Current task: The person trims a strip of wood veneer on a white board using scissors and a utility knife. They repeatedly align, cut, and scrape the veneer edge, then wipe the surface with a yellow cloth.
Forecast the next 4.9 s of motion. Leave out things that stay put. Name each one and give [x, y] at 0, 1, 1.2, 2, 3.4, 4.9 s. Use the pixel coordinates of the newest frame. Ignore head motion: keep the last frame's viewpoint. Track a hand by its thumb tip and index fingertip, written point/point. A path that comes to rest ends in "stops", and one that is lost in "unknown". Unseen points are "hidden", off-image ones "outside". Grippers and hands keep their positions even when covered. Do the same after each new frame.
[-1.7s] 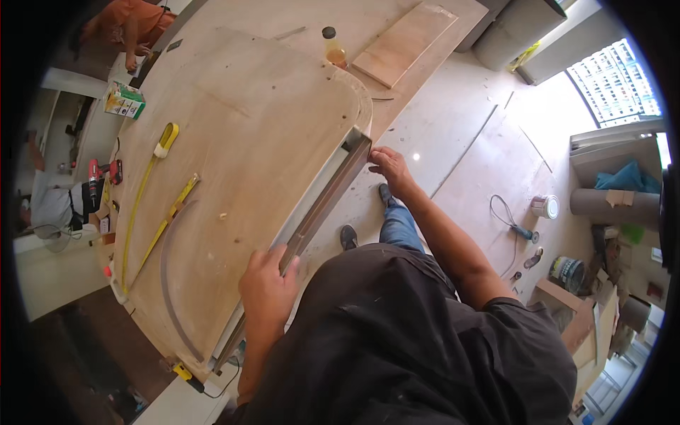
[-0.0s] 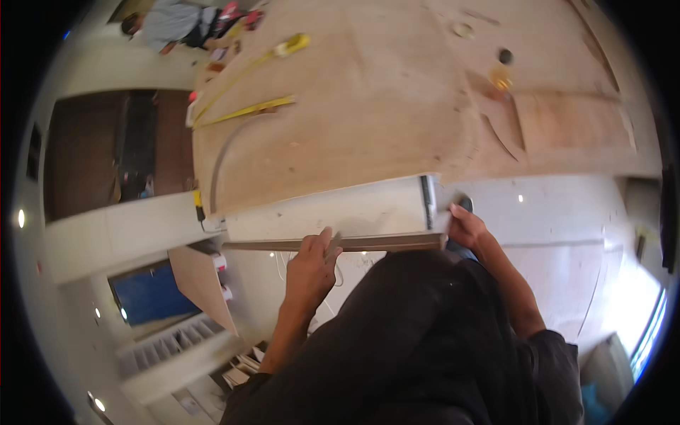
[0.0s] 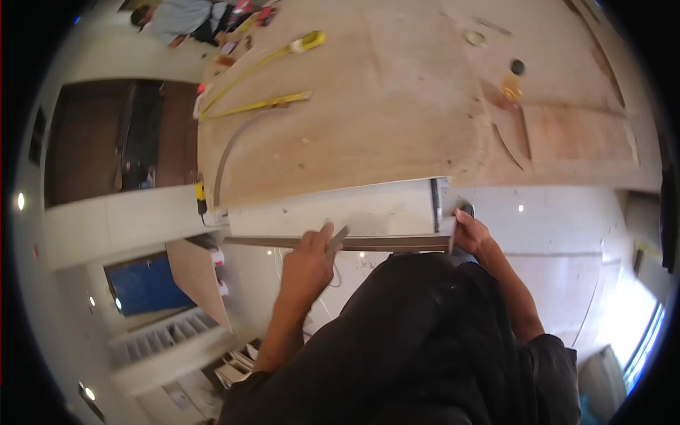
metal file with green and black handle: [336, 243] [280, 170] stops
red-handled scissors: hidden hidden [221, 190] hidden [379, 307] [446, 292]
left hand: [332, 246]/[326, 225] [209, 241]/[211, 239] [233, 232]/[237, 230] [257, 168]/[256, 172] [400, 293]/[392, 286] [446, 280]/[418, 261]
right hand: [454, 210]/[441, 208] [526, 193]/[519, 194] [514, 201]/[510, 196] [524, 229]/[521, 215] [460, 189]/[460, 195] [447, 228]/[442, 226]

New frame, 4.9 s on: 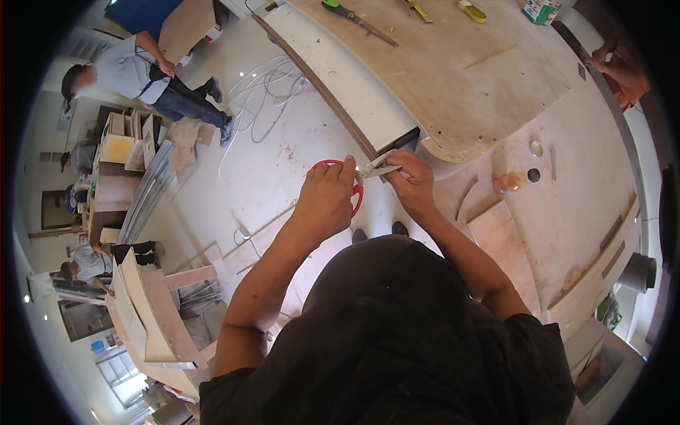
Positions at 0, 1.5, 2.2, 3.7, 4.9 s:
red-handled scissors: [354, 177] [309, 182] [291, 200] [306, 207] [296, 97]
white drawer with brown veneered front: [342, 85] [343, 88] [325, 106] stops
left hand: [344, 193]/[348, 159] [305, 201]/[298, 175] [272, 217]/[278, 187] [288, 225]/[290, 202] [298, 103]/[287, 92]
right hand: [386, 171]/[386, 164] [374, 176]/[380, 160] [336, 204]/[344, 191] [326, 208]/[336, 196] [337, 202]/[332, 194]

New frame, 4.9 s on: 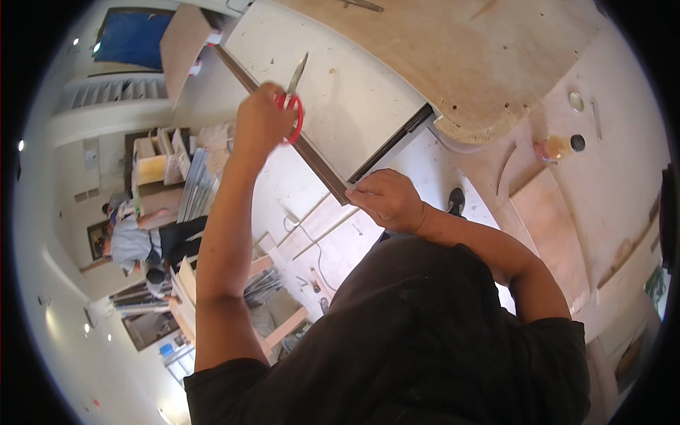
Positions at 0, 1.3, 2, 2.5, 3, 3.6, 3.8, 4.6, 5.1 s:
metal file with green and black handle: [356, 3] [356, 3] [356, 3] [356, 3] [330, 105] [310, 216] [340, 225] [350, 233] [326, 232]
red-handled scissors: [290, 99] [303, 62] stops
left hand: [294, 105]/[280, 95] [310, 100]/[298, 83] [275, 128]/[267, 121] [299, 11]/[299, 4] outside [321, 227]/[317, 218] [349, 245]/[326, 218] [358, 253]/[342, 227] [333, 244]/[324, 233]
right hand: [358, 202]/[351, 195] [386, 207]/[384, 182] [523, 180]/[522, 178] [444, 197]/[446, 197] [407, 225]/[413, 206] [359, 202]/[361, 188] [368, 203]/[355, 186] [352, 186]/[343, 140] [369, 216]/[361, 173]

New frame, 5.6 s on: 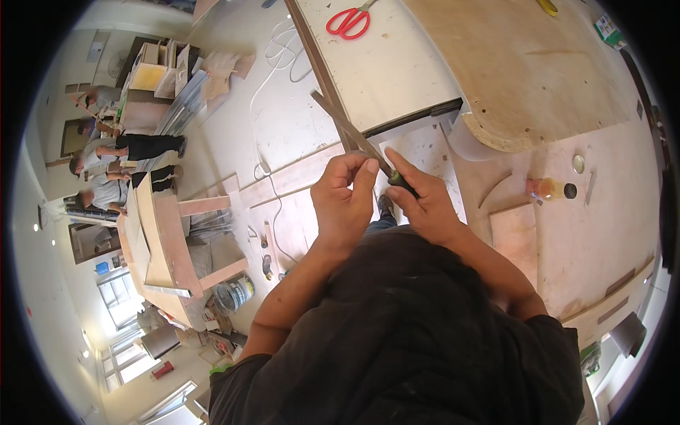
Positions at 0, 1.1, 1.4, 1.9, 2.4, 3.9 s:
metal file with green and black handle: [367, 147] [383, 194] [376, 185] [397, 179] [391, 171] [377, 147]
left hand: [365, 162]/[361, 158] [355, 134]/[354, 136] [348, 131]/[349, 132] [361, 133]/[375, 130] [366, 125]/[377, 125] [362, 111]/[381, 126]
right hand: [390, 194]/[391, 149] [390, 228]/[393, 200] [385, 218]/[387, 188] [408, 226]/[413, 194] [398, 213]/[411, 205] [403, 196]/[395, 196]

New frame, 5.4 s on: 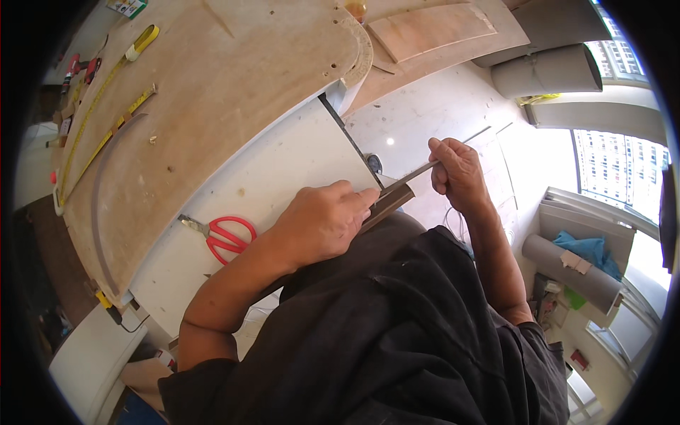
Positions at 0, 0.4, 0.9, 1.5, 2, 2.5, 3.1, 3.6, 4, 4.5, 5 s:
metal file with green and black handle: [389, 189] [366, 204] [363, 216] [381, 201] [376, 201] [386, 201] [368, 216] [382, 206] [381, 199] [369, 214] [357, 171]
left hand: [360, 215]/[373, 195] [340, 227]/[351, 207] [341, 237]/[349, 216] [361, 224]/[356, 214] [348, 222]/[350, 207] [365, 219]/[378, 198] [348, 239]/[363, 218] [357, 230]/[373, 210] [355, 224]/[371, 204] [346, 240]/[360, 219] [350, 206]/[356, 169]
right hand: [433, 142]/[433, 162] [418, 156]/[418, 176] [416, 162]/[417, 182] [429, 152]/[429, 171] [428, 152]/[430, 173] [425, 150]/[429, 163] [408, 170]/[413, 190] [415, 163]/[421, 181] [418, 152]/[422, 169] [412, 168]/[416, 187] [408, 231]/[402, 170]

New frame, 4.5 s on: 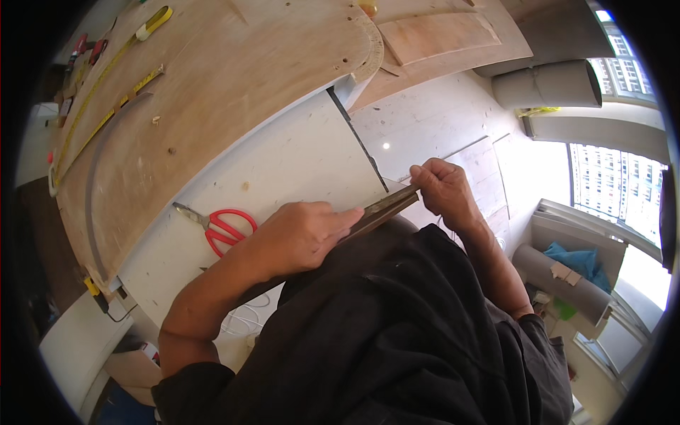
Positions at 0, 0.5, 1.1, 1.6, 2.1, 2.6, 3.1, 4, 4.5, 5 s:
metal file with green and black handle: [369, 210] [361, 165] [406, 180] [374, 194] [403, 181] [393, 180] [380, 191] [265, 155] [197, 187] [340, 307]
left hand: [346, 234]/[361, 215] [352, 200]/[360, 164] [384, 199]/[398, 173] [346, 223]/[363, 191] [382, 197]/[397, 177] [370, 199]/[386, 179] [357, 209]/[370, 190] [256, 199]/[260, 171] [213, 213]/[214, 175] [359, 302]/[341, 291]
right hand: [414, 168]/[417, 186] [408, 229]/[403, 169] [375, 212]/[385, 170] [381, 215]/[379, 172] [454, 139]/[430, 161] [436, 136]/[418, 163] [419, 147]/[403, 174] [406, 205]/[385, 167] [410, 186]/[387, 169] [399, 188]/[379, 179]

